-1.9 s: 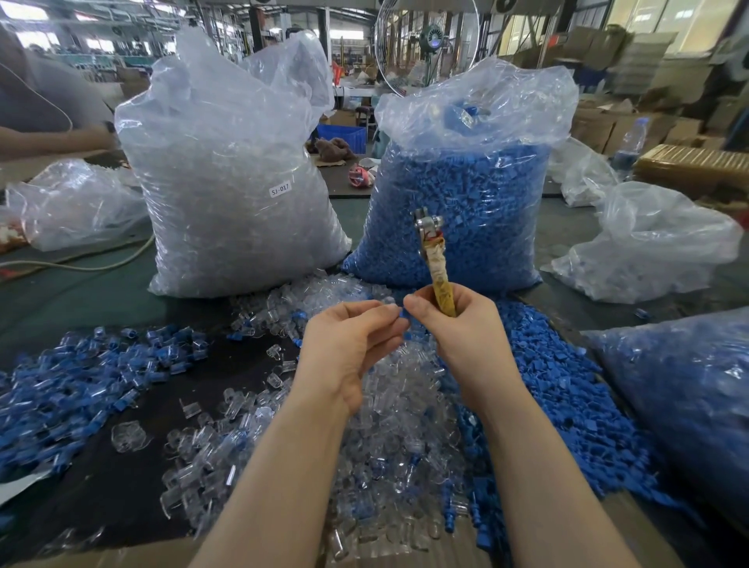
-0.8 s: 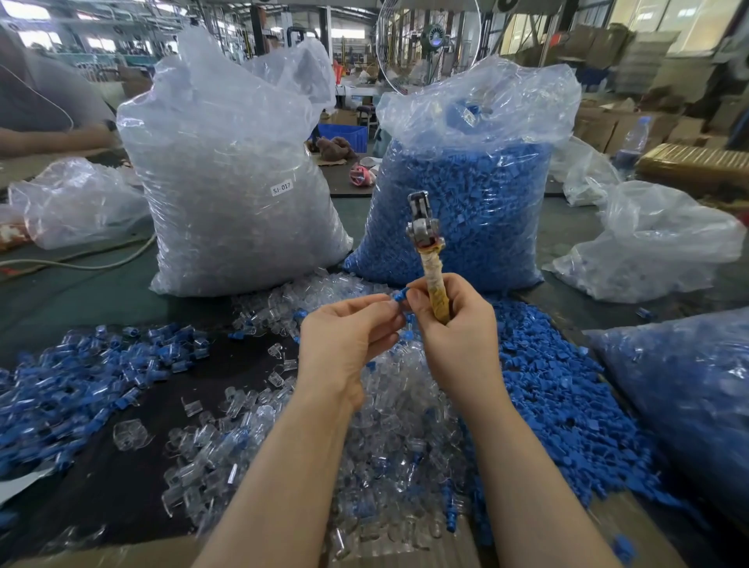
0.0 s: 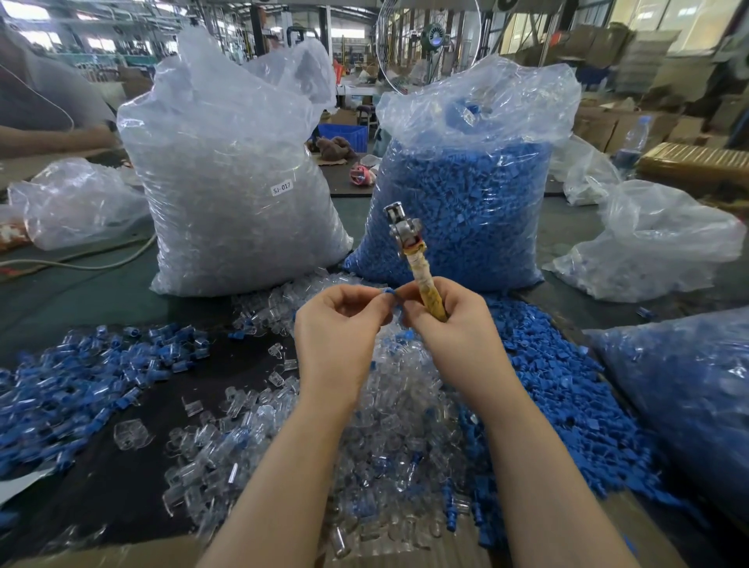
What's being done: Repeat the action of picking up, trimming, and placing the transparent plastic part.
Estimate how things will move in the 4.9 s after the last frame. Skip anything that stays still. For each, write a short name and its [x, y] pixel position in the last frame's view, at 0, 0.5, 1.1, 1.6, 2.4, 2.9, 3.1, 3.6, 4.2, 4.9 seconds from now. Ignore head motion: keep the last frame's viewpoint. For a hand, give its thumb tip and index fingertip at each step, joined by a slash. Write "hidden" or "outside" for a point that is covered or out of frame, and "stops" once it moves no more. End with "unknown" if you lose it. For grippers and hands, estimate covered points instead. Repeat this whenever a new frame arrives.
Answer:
pliers with taped yellow handle: [418, 265] [411, 312] [408, 315] [405, 316] [444, 318] [448, 314] [448, 316] [457, 333] [452, 336] [450, 312]
transparent plastic part: [385, 295] [361, 292] [362, 293] [362, 296] hidden hidden hidden hidden hidden hidden
small blue plastic part: [390, 292] [361, 281] [361, 282] [360, 284] hidden hidden hidden hidden hidden hidden
left hand: [388, 297]/[385, 296] [355, 289]/[355, 285] [358, 290]/[358, 286] [355, 294]/[355, 289] [173, 323]/[186, 340] [169, 331]/[166, 326] [192, 322]/[195, 307] [224, 390]/[237, 395] [353, 376]/[367, 343] [369, 368]/[373, 344]
right hand: [406, 299]/[397, 299] [411, 359]/[410, 341] [418, 361]/[415, 339] [422, 359]/[414, 347] [452, 337]/[460, 329] [457, 339]/[473, 343] [463, 344]/[475, 344] [478, 363]/[489, 356] [478, 368]/[480, 367] [451, 335]/[470, 342]

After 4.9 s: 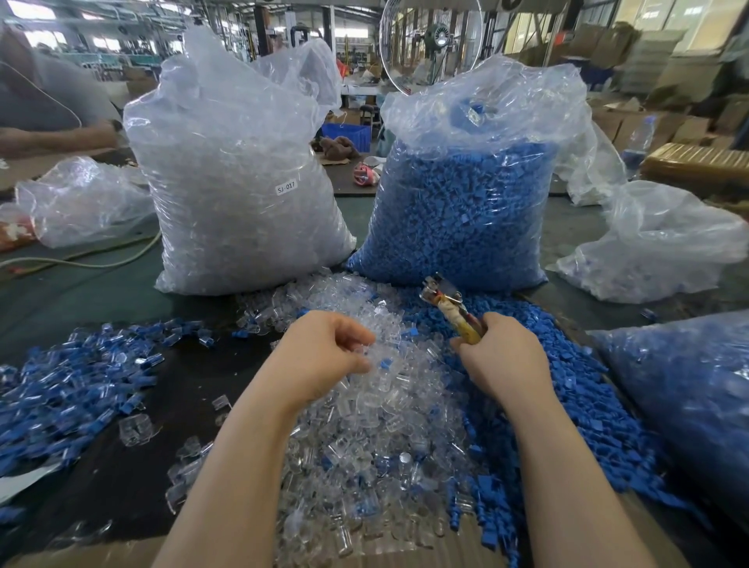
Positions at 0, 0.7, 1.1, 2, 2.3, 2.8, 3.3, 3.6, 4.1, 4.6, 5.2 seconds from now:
pliers with taped yellow handle: [453, 313] [451, 269] [439, 260] [434, 265] [426, 264] [424, 283] [417, 315] [413, 316] [409, 318] [445, 319] [454, 332]
transparent plastic part: [365, 349] [387, 317] [381, 297] [390, 296] [390, 294] [379, 295] [369, 294] [368, 293] [365, 298] hidden hidden
small blue plastic part: hidden hidden [403, 292] [399, 291] [397, 289] [381, 288] [371, 285] [369, 284] [366, 288] hidden hidden
left hand: [371, 367]/[376, 343] [400, 330]/[395, 310] [387, 304]/[375, 301] [399, 302]/[391, 294] [398, 299]/[392, 291] [377, 293]/[376, 289] [365, 290]/[365, 286] [364, 292]/[364, 286] [358, 293]/[360, 291] [157, 352]/[176, 340] [282, 357]/[282, 330]
right hand: [454, 335]/[473, 342] [429, 304]/[432, 309] [407, 291]/[414, 299] [404, 292]/[410, 300] [405, 294]/[403, 296] [411, 324]/[408, 321] [412, 355]/[409, 342] [420, 359]/[414, 346] [421, 357]/[416, 352] [454, 339]/[463, 333] [472, 361]/[483, 351]

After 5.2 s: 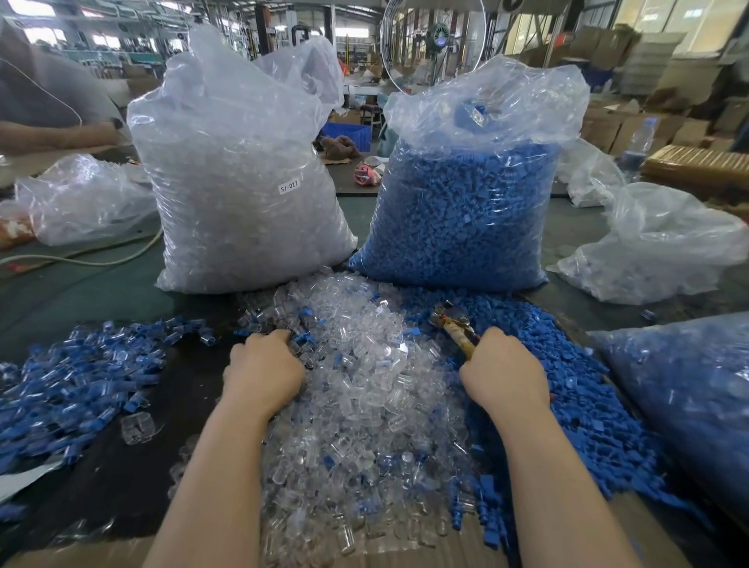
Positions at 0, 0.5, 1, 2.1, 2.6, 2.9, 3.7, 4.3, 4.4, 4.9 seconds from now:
pliers with taped yellow handle: [456, 331] [458, 335] [454, 337] [467, 294] [445, 326] [444, 326] [437, 273] stops
transparent plastic part: hidden [325, 348] [364, 327] [379, 324] [383, 308] [379, 307] [396, 310] [396, 300] stops
left hand: [285, 356]/[284, 329] [327, 352]/[321, 346] [362, 343]/[365, 322] [381, 331]/[375, 323] [377, 323]/[379, 310] [372, 315]/[376, 299] [400, 313]/[401, 298] [398, 307]/[395, 303] [399, 308]/[396, 305] [406, 304]/[402, 299]
right hand: [474, 361]/[485, 351] [477, 362]/[484, 356] [478, 365]/[480, 363] [451, 322]/[459, 333] [446, 349]/[459, 355] [447, 361]/[455, 362] [408, 308]/[411, 308] [407, 306]/[420, 307] [405, 304]/[418, 305] [409, 296]/[418, 303]

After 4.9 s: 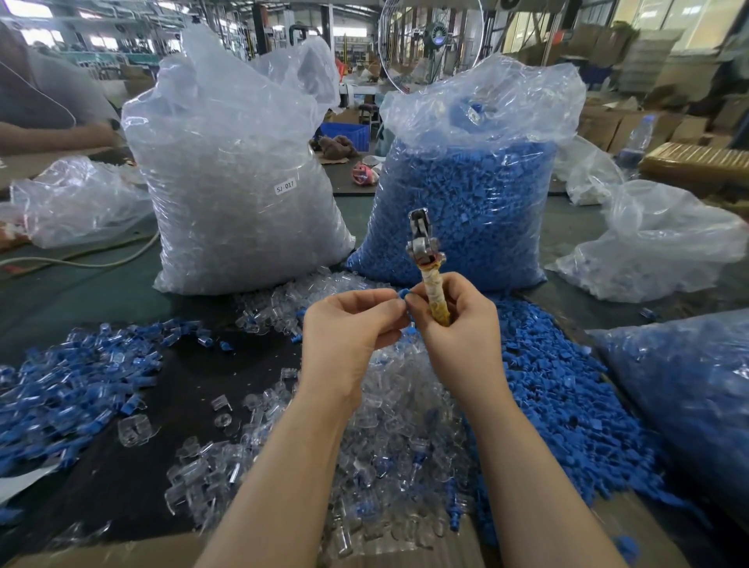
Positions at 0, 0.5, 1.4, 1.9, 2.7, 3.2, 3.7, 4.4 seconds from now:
pliers with taped yellow handle: [431, 271] [418, 275] [416, 314] [424, 307] [466, 333] [461, 334] [460, 338] [454, 307]
transparent plastic part: [397, 300] [390, 297] [374, 292] hidden hidden hidden hidden hidden
small blue plastic part: [404, 294] [394, 292] [376, 284] [303, 279] hidden hidden hidden hidden
transparent plastic part: hidden hidden hidden hidden hidden hidden [280, 362] [292, 345]
left hand: [403, 304]/[399, 299] [394, 298]/[389, 295] [369, 291]/[372, 286] [301, 286]/[302, 282] [244, 322]/[247, 309] [278, 378]/[299, 370] [280, 374]/[287, 351] [298, 355]/[298, 336]
right hand: [406, 296]/[415, 303] [404, 305]/[403, 306] [424, 353]/[412, 344] [429, 339]/[429, 337] [476, 365]/[487, 367] [479, 367]/[486, 366] [480, 369]/[486, 370] [453, 332]/[467, 341]

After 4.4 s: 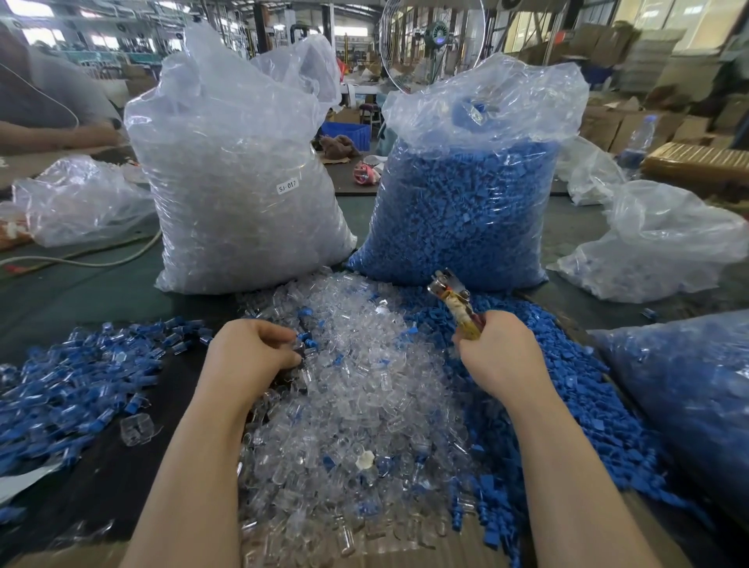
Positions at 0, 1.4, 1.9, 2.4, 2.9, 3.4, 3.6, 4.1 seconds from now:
pliers with taped yellow handle: [456, 307] [452, 274] [476, 318] [466, 337] [466, 308] [456, 266] [442, 268] [436, 271]
transparent plastic part: [294, 344] [402, 288] [384, 295] [387, 301] [388, 302] [393, 302] stops
small blue plastic part: hidden hidden hidden hidden hidden [418, 292] [409, 295] [403, 294]
left hand: [300, 355]/[300, 335] [409, 305]/[399, 299] [388, 296]/[380, 305] [390, 304]/[382, 304] [389, 305]/[382, 302] [395, 307]/[388, 302] [393, 305]/[388, 298] [402, 304]/[396, 297]
right hand: [455, 331]/[469, 340] [407, 310]/[414, 311] [486, 347]/[500, 351] [488, 367]/[491, 368] [468, 333]/[478, 339] [421, 292]/[421, 289] [410, 297]/[408, 292] [409, 295]/[416, 302]

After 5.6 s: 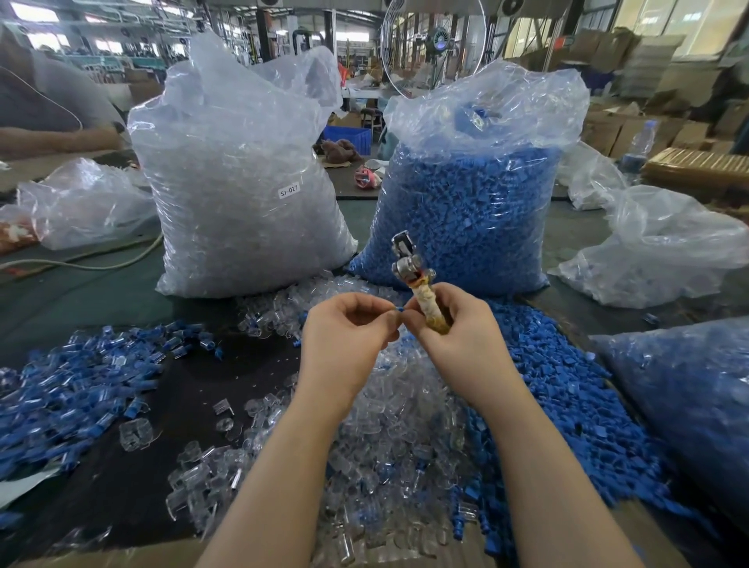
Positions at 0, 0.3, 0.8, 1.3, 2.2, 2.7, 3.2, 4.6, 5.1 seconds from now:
pliers with taped yellow handle: [423, 288] [420, 292] [418, 322] [414, 323] [474, 322] [481, 338] [470, 328] [443, 285] [435, 283]
transparent plastic part: [396, 312] [396, 313] [377, 303] [377, 303] hidden hidden hidden hidden hidden
small blue plastic part: [400, 308] [400, 310] [379, 296] [379, 295] hidden hidden hidden hidden hidden
left hand: [395, 317]/[394, 316] [396, 318]/[395, 315] [374, 301]/[374, 297] [373, 301]/[375, 297] unknown
right hand: [402, 313]/[409, 315] [400, 313]/[408, 314] [403, 359]/[409, 353] [415, 361]/[411, 354] [484, 342]/[490, 341] [491, 368]/[511, 356] [476, 351]/[487, 352] [418, 310]/[422, 307] [407, 310]/[417, 303]

